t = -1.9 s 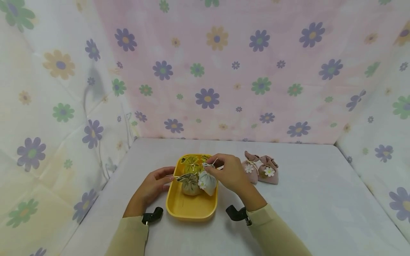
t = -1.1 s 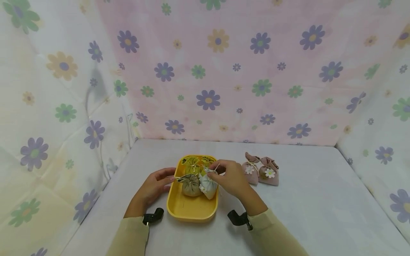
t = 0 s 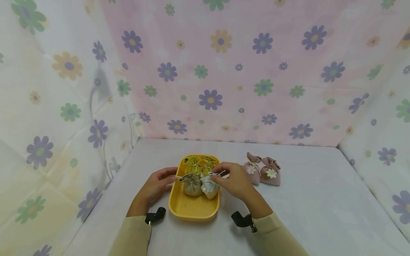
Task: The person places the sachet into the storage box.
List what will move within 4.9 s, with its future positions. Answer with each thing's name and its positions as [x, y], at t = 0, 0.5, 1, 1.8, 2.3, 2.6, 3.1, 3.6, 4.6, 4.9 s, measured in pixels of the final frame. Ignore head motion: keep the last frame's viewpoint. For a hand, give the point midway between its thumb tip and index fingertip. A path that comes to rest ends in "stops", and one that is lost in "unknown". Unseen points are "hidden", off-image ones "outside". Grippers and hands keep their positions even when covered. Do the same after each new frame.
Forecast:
pink sachet with white flower: [254, 172] [254, 172] [254, 172] [254, 172] [251, 169] [251, 170] [251, 170] [251, 170] [246, 166] [243, 164]
right hand: [207, 175] [214, 169] [231, 157] [245, 155] [246, 157] [246, 158] [247, 159] [247, 158] [244, 154] [240, 152]

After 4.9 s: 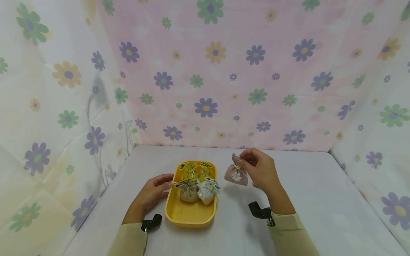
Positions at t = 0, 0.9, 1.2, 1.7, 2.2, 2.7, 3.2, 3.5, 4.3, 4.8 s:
pink sachet with white flower: [236, 173] [219, 172] [211, 175] [200, 185] [189, 196] [183, 205] [181, 210] [182, 211] [185, 209] [185, 209]
right hand: [235, 159] [216, 158] [208, 161] [195, 167] [183, 181] [176, 192] [174, 196] [174, 198] [187, 187] [211, 175]

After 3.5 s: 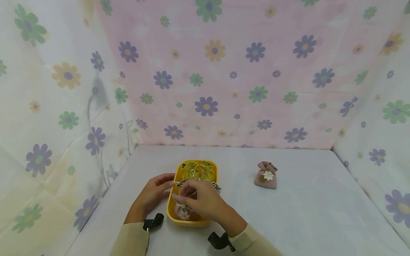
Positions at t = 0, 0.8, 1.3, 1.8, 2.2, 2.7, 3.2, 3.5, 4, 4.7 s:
right hand: [175, 197] [188, 186] [212, 175] [230, 170] [249, 161] [262, 160] [265, 162] stops

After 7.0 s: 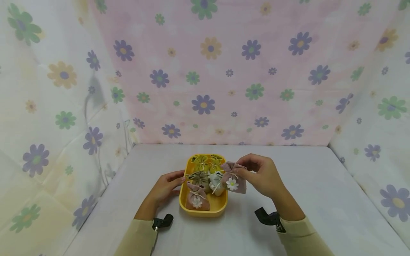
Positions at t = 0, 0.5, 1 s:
pink sachet with white and yellow daisy: [234, 180] [218, 188] [214, 192]
right hand: [231, 168] [216, 176] [210, 182]

